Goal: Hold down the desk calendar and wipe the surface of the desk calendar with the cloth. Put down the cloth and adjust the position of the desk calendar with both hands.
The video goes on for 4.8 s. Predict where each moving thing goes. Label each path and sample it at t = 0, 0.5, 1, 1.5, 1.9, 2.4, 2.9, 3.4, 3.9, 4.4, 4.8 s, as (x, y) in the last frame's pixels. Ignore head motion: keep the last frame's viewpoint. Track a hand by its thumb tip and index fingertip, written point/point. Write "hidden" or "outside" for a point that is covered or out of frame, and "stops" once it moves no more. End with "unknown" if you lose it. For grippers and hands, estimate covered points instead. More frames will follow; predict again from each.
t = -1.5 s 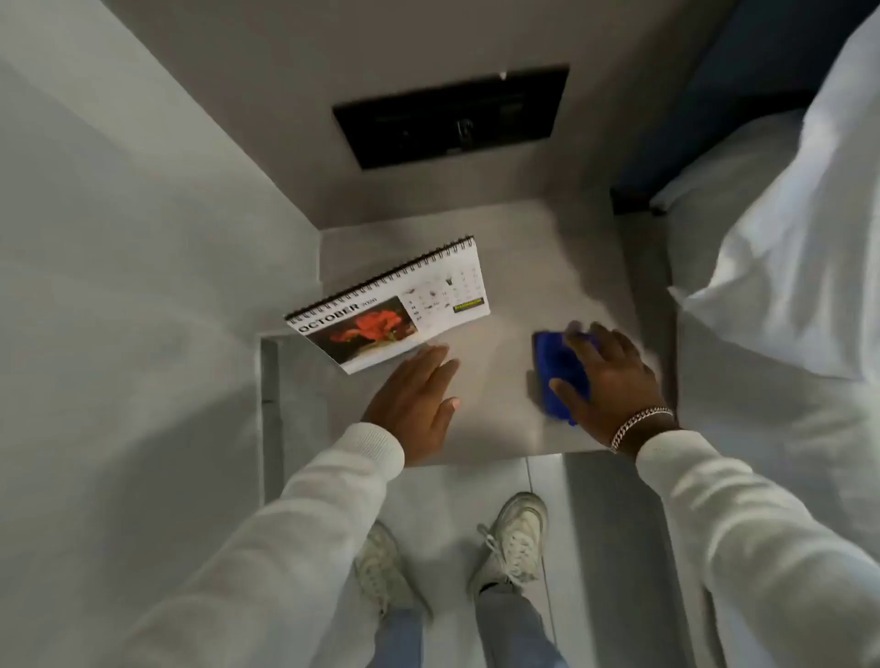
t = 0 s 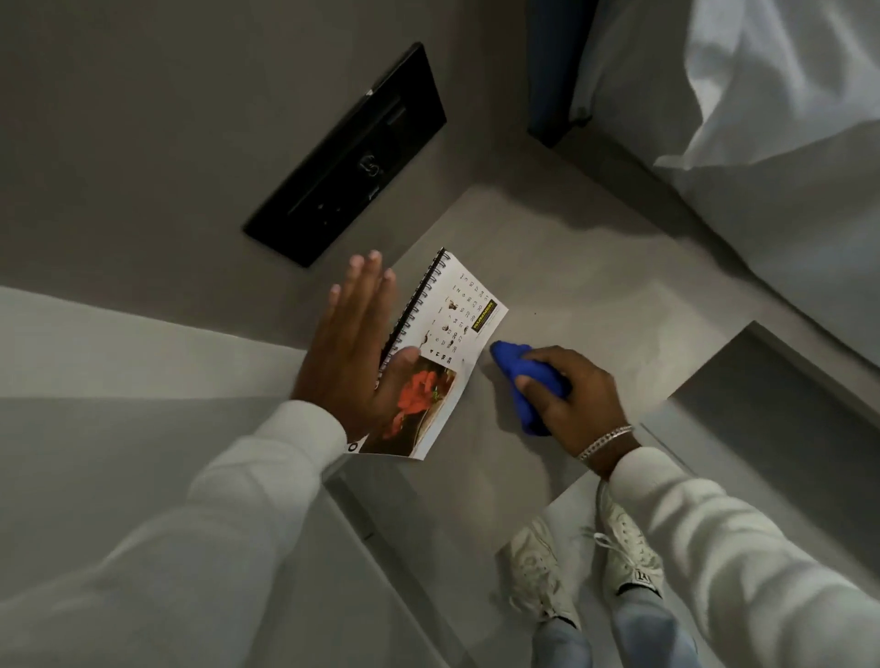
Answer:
blue cloth: (529, 383) (457, 372) (473, 335) (470, 339) (432, 402) (452, 351) (462, 317) (433, 371) (469, 315) (539, 350) (595, 307)
spiral-bound desk calendar: (429, 355) (430, 350) (426, 348) (430, 345) (431, 344) (425, 345) (422, 344) (433, 337) (420, 341) (435, 346) (429, 358)
left hand: (414, 345)/(388, 275) (440, 360)/(422, 280) (443, 360)/(423, 282) (436, 353)/(423, 280) (437, 350)/(425, 281) (442, 354)/(424, 280) (443, 362)/(426, 277) (440, 361)/(424, 280) (441, 364)/(425, 281) (445, 369)/(425, 290) (437, 376)/(370, 330)
right hand: (522, 381)/(524, 361) (452, 373)/(474, 349) (468, 336)/(492, 313) (461, 341)/(488, 311) (420, 410)/(444, 375) (440, 364)/(467, 331) (454, 322)/(481, 290) (422, 390)/(443, 352) (465, 318)/(494, 297) (542, 353)/(532, 324) (596, 346)/(588, 298)

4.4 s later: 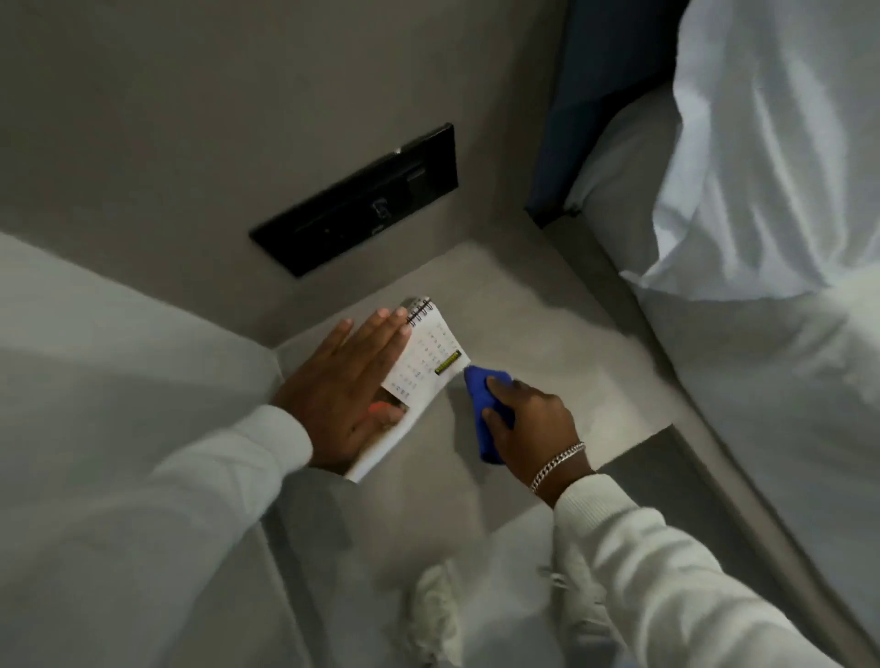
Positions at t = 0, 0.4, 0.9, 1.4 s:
blue cloth: (487, 409) (544, 381) stops
spiral-bound desk calendar: (396, 383) (388, 392) (379, 395) (361, 390)
left hand: (400, 405)/(400, 329) (391, 410)/(340, 352) (330, 420)/(252, 397) (259, 438)/(281, 419)
right hand: (489, 411)/(487, 382) (537, 415)/(541, 370) (482, 397)/(508, 333) (460, 347)/(437, 298)

